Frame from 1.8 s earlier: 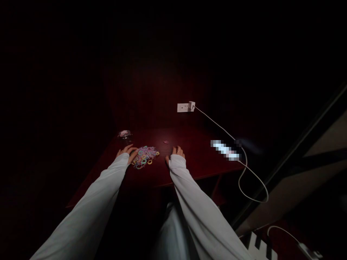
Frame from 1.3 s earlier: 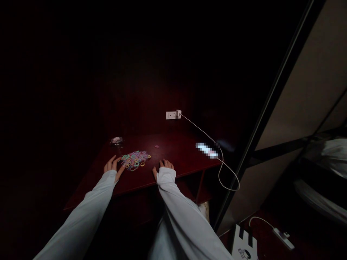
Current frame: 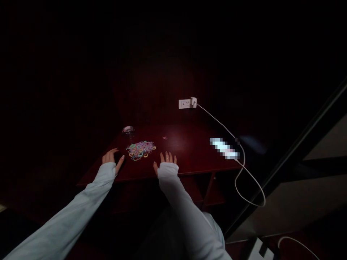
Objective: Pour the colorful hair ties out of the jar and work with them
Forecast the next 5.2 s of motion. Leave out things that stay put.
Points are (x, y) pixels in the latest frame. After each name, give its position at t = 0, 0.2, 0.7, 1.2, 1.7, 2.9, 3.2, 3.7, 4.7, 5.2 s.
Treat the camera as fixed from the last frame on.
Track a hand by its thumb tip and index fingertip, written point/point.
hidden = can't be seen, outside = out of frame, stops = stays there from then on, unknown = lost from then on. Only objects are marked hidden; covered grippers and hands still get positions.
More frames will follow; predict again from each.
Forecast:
left hand: (122, 156)/(119, 151) (121, 156)/(119, 151) (128, 156)/(126, 151) (132, 158)/(128, 152) (134, 157)/(130, 151) (139, 140)/(141, 142) (143, 142)/(144, 143) (142, 145)/(145, 145) (142, 139)/(143, 142) (142, 139)/(143, 142)
right hand: (154, 162)/(161, 152) (154, 163)/(161, 153) (155, 162)/(161, 152) (156, 162)/(162, 152) (155, 164)/(161, 154) (154, 139)/(151, 139) (153, 141)/(150, 140) (156, 139)/(156, 144) (153, 143)/(153, 145) unknown

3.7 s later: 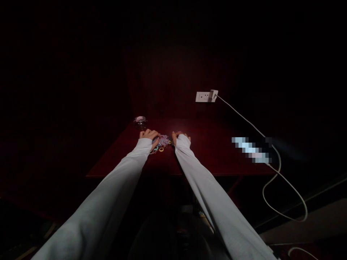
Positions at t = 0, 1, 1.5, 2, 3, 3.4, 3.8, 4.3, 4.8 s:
left hand: (158, 138)/(160, 138) (158, 132)/(158, 135) (158, 131)/(158, 135) (158, 133)/(158, 136) (155, 130)/(157, 135) (155, 131)/(158, 133) (162, 138)/(164, 138) stops

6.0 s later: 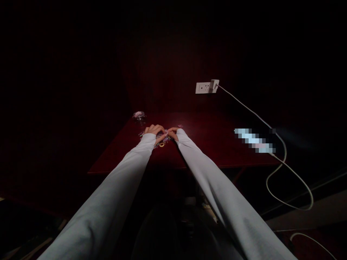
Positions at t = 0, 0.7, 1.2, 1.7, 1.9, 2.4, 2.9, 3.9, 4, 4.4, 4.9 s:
left hand: (165, 134)/(164, 134) (163, 132)/(165, 133) (164, 132)/(165, 134) (162, 130)/(163, 133) (161, 129)/(163, 132) (158, 127)/(160, 129) (161, 129)/(162, 131) stops
right hand: (161, 131)/(166, 134) (162, 131)/(165, 129) (162, 131)/(164, 129) (173, 137)/(175, 137) (172, 142)/(174, 141) (167, 135)/(166, 134) (164, 125)/(165, 134) (162, 128)/(166, 134) stops

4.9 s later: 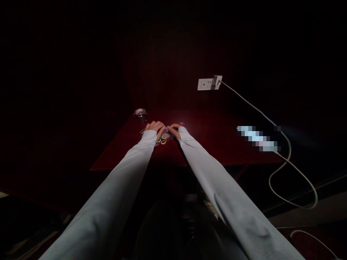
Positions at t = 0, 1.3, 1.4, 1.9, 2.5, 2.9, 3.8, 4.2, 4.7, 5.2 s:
pile of colorful hair ties: (164, 137) (165, 135) (165, 135) (165, 135) (164, 135) (164, 135) (162, 134) (161, 135) (157, 135) (160, 135)
left hand: (163, 126)/(165, 129) (161, 127)/(163, 129) (161, 127)/(162, 129) (162, 126)/(163, 130) (161, 127)/(162, 130) (161, 128)/(162, 130) (156, 125)/(158, 128) (151, 127)/(154, 126) (145, 126)/(149, 127) (154, 132)/(159, 130)
right hand: (163, 124)/(167, 131) (167, 126)/(168, 130) (167, 126)/(168, 130) (169, 125)/(170, 129) (180, 122)/(180, 127) (180, 122)/(182, 123) (178, 127)/(176, 126) (169, 126)/(167, 125) (166, 129)/(163, 126) (165, 130)/(161, 128)

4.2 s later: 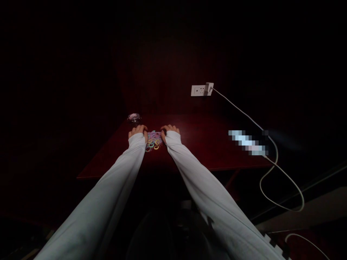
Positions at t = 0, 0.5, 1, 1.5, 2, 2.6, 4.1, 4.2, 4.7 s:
left hand: (144, 131)/(147, 131) (138, 130)/(142, 132) (147, 136)/(152, 135) (144, 134)/(148, 133) (145, 133)/(144, 133) (148, 135)/(146, 136) (143, 129)/(144, 132) (139, 126)/(140, 130) (146, 131)/(145, 132)
right hand: (162, 131)/(160, 130) (159, 134)/(157, 131) (159, 135)/(154, 133) (160, 135)/(158, 134) (156, 139)/(155, 137) (155, 140)/(154, 138) (151, 141)/(148, 139) (152, 141)/(149, 138) (167, 130)/(163, 129)

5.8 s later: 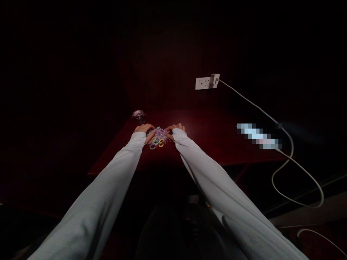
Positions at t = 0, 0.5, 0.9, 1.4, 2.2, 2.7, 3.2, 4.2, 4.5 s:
left hand: (154, 130)/(154, 130) (154, 129)/(155, 127) (153, 127)/(155, 122) (157, 129)/(158, 126) (154, 128)/(156, 130) (154, 127)/(155, 130) (153, 127)/(155, 129) (152, 126)/(152, 129) (152, 126)/(152, 130)
right hand: (166, 134)/(165, 131) (163, 131)/(163, 130) (160, 129)/(159, 128) (160, 130)/(158, 128) (157, 131)/(157, 130) (160, 130)/(160, 130) (160, 130)/(160, 131) (156, 133)/(158, 133) (157, 131)/(159, 134)

